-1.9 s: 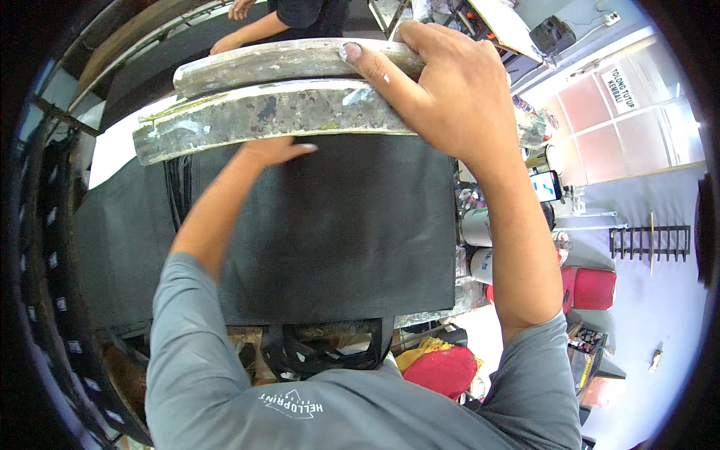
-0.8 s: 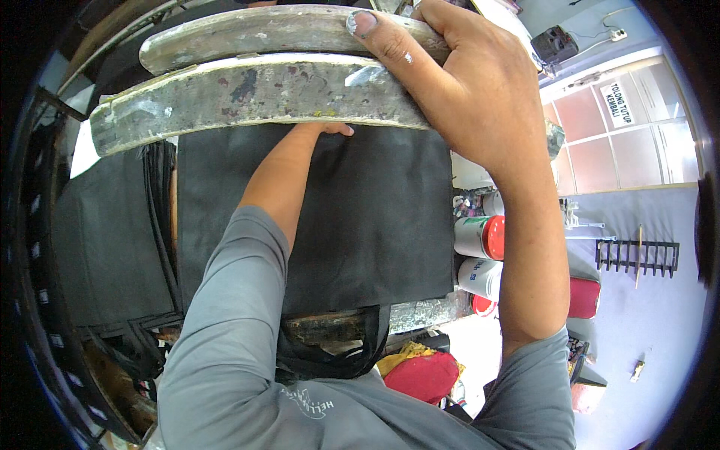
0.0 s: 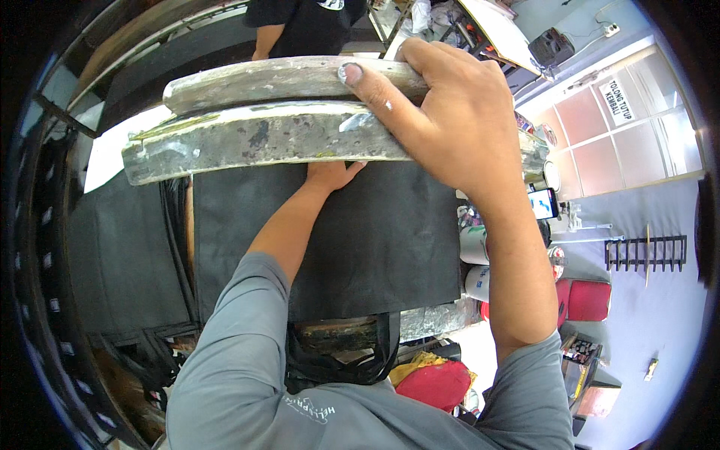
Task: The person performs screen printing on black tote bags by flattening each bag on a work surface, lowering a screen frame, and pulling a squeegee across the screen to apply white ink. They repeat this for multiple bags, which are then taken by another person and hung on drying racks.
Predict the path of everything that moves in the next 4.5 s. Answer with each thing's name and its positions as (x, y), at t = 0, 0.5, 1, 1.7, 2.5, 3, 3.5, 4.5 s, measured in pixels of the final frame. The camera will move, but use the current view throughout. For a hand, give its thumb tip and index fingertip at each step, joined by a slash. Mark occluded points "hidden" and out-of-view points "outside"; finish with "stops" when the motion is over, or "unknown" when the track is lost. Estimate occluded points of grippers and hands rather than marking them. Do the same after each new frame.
screen printing frame: (328, 135) (320, 115) (327, 121) (323, 185) (329, 192) (329, 192) (329, 192) (327, 158)
wooden squeegee: (315, 79) (310, 66) (313, 154) (317, 211) (316, 158) (322, 169) (326, 246) (316, 120)
black tote bag: (326, 223) (327, 216) (331, 227) (329, 302) stops
left hand: (364, 161)/(348, 134) (366, 162)/(348, 129) (333, 316)/(341, 286) (224, 285)/(271, 273) (263, 279)/(295, 316) (306, 179)/(281, 169) (310, 250)/(282, 240) (212, 244)/(182, 233)
right hand: (351, 82)/(414, 76) (364, 59)/(423, 85) (348, 55)/(409, 66) (359, 224)/(361, 198) (347, 174)/(346, 148) (352, 177)/(352, 162) (358, 244)/(354, 238) (347, 127)/(401, 107)

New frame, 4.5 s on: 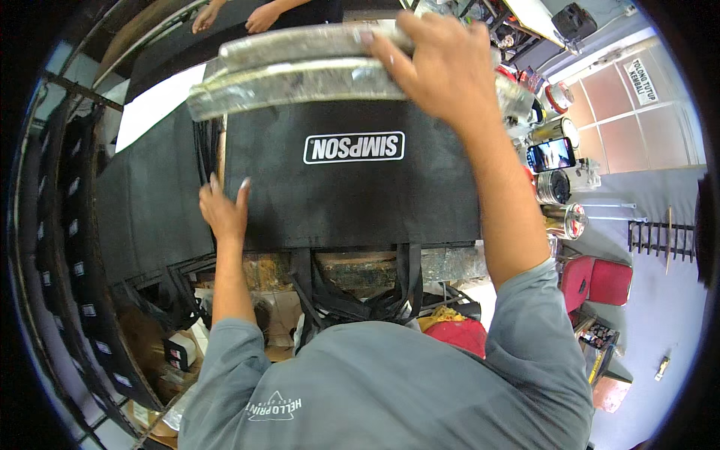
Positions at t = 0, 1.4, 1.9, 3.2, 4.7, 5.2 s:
screen printing frame: (349, 81) (355, 45) (349, 38) (364, 51) (353, 130) (353, 130)
wooden squeegee: (338, 43) (351, 6) outside (349, 9) (342, 104) (349, 127)
black tote bag: (352, 166) (182, 167) (191, 125) (191, 125) hidden hidden
black tote bag: hidden (388, 163) (356, 158) (353, 159) (352, 230) (352, 230)
left hand: (241, 178)/(213, 169) (77, 211)/(57, 207) (395, 229)/(387, 185) (312, 101)/(289, 81) (315, 154)/(292, 155) (333, 138)/(309, 129)
right hand: (362, 44)/(408, 36) outside/(413, 8) outside/(422, 10) (358, 9)/(411, 5) (377, 112)/(376, 94) (380, 134)/(376, 121)

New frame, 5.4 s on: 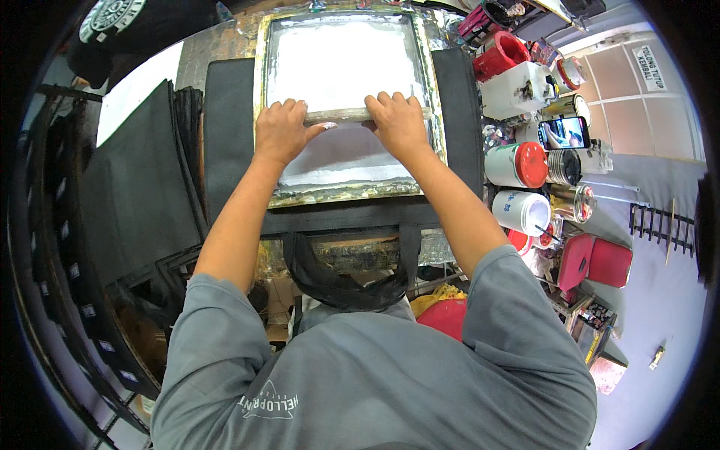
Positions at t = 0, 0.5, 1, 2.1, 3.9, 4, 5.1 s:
screen printing frame: (347, 103) (347, 103) (348, 78) (359, 9) (346, 89) (346, 90) (345, 99)
wooden squeegee: (343, 115) (349, 145) (339, 141) outside (344, 142) (344, 138) (343, 124)
black tote bag: (349, 216) (349, 216) (349, 216) (316, 139) (91, 89) (91, 89) hidden
left hand: (324, 129)/(298, 119) (313, 181)/(276, 134) (254, 180)/(223, 155) (135, 152)/(134, 153) (234, 196)/(285, 187) (236, 196)/(286, 188) (319, 138)/(298, 126)
right hand: (376, 125)/(373, 107) (378, 150)/(375, 136) (362, 159)/(391, 127) outside (386, 148)/(386, 124) (384, 144)/(384, 121) (377, 124)/(374, 119)

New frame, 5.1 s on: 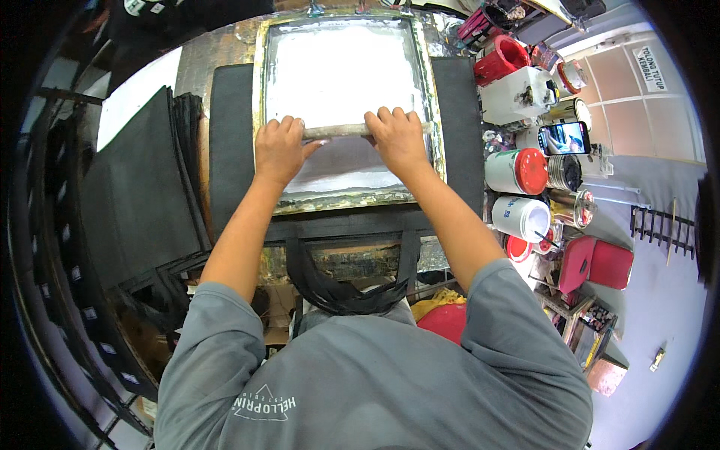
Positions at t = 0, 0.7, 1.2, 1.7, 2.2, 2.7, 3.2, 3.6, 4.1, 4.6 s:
screen printing frame: (344, 106) (348, 107) (340, 74) (334, 48) (346, 34) (305, 13) (324, 3) outside outside (344, 79)
wooden squeegee: (342, 130) (348, 182) (322, 34) (314, 2) outside outside outside outside outside (336, 71)
black tote bag: (347, 223) (347, 223) (347, 223) (346, 148) (298, 143) (148, 180) stops
black tote bag: hidden hidden hidden hidden hidden (339, 146) (348, 143) (354, 142) (353, 139) (348, 218)
left hand: (318, 145)/(297, 133) (282, 216)/(254, 197) (233, 167)/(198, 157) (235, 185)/(213, 180) (125, 174)/(121, 172) (238, 178)/(227, 148) (396, 206)/(386, 162) (393, 205)/(384, 162) (395, 199)/(386, 156) (190, 198)/(251, 150)
right hand: (376, 131)/(373, 126) (366, 193)/(371, 171) (354, 39)/(411, 27) outside outside outside outside outside outside (367, 84)/(402, 55)

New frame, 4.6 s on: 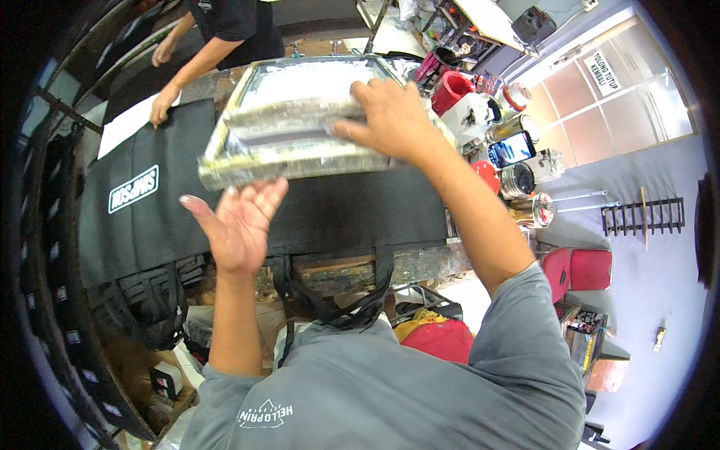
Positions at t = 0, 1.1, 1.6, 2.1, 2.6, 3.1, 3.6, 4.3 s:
screen printing frame: (321, 118) (320, 141) (320, 141) (320, 141) (324, 143) (320, 113) (314, 83) (326, 77)
wooden squeegee: (315, 112) (313, 118) (319, 146) (320, 190) (323, 210) (305, 82) (304, 50) (310, 42)
black tote bag: (338, 208) (338, 208) (338, 208) (338, 208) (338, 208) (338, 208) (319, 180) (148, 209)
left hand: (203, 201)/(247, 175) (278, 196)/(270, 215) (297, 155)/(280, 147) (296, 208)/(267, 182) (266, 240)/(243, 223) (222, 190)/(194, 182) (221, 210)/(212, 211) (85, 196)/(70, 184)
right hand: (337, 121)/(363, 98) (343, 125)/(339, 108) (342, 149)/(339, 141) (344, 198)/(342, 184) (336, 221)/(343, 201) (321, 87)/(361, 74) (322, 45)/(365, 40) (323, 39)/(367, 41)

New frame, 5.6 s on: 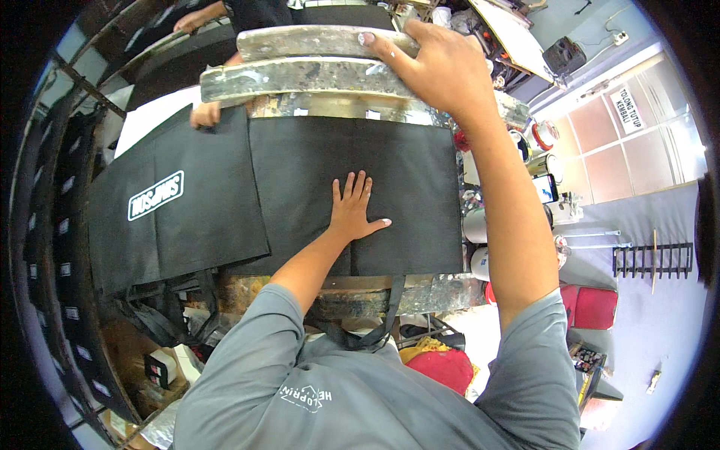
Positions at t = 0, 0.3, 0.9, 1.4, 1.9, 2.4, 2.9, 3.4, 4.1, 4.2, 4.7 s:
screen printing frame: (360, 79) (353, 146) (361, 83) (363, 99) (344, 158) (348, 161) (349, 165) (349, 165) (350, 161) (350, 158) (350, 118)
wooden squeegee: (343, 43) (339, 135) (346, 49) (350, 70) (339, 186) (342, 149) (346, 134) (345, 189) (342, 222) (343, 212) (343, 74)
black tote bag: (354, 195) (358, 234) (346, 196) (347, 201) (345, 264) (345, 264) (345, 264) (345, 264) (345, 264) (345, 264) (346, 205)
left hand: (388, 215)/(367, 175) (230, 225)/(270, 177) (368, 254)/(353, 212) (368, 239)/(342, 190) (248, 239)/(291, 238) (254, 239)/(290, 248) (328, 146)/(308, 127) (320, 201)/(305, 188) (285, 253)/(263, 231) (281, 246)/(258, 219) (253, 226)/(223, 218)
right hand: (367, 46)/(410, 44) (360, 139)/(397, 123) (366, 56)/(410, 48) (364, 82)/(407, 69) (374, 203)/(374, 178) (367, 165)/(368, 149) (368, 145)/(368, 130) (369, 192)/(368, 186) (357, 234)/(369, 217) (357, 223)/(376, 205) (374, 68)/(408, 64)

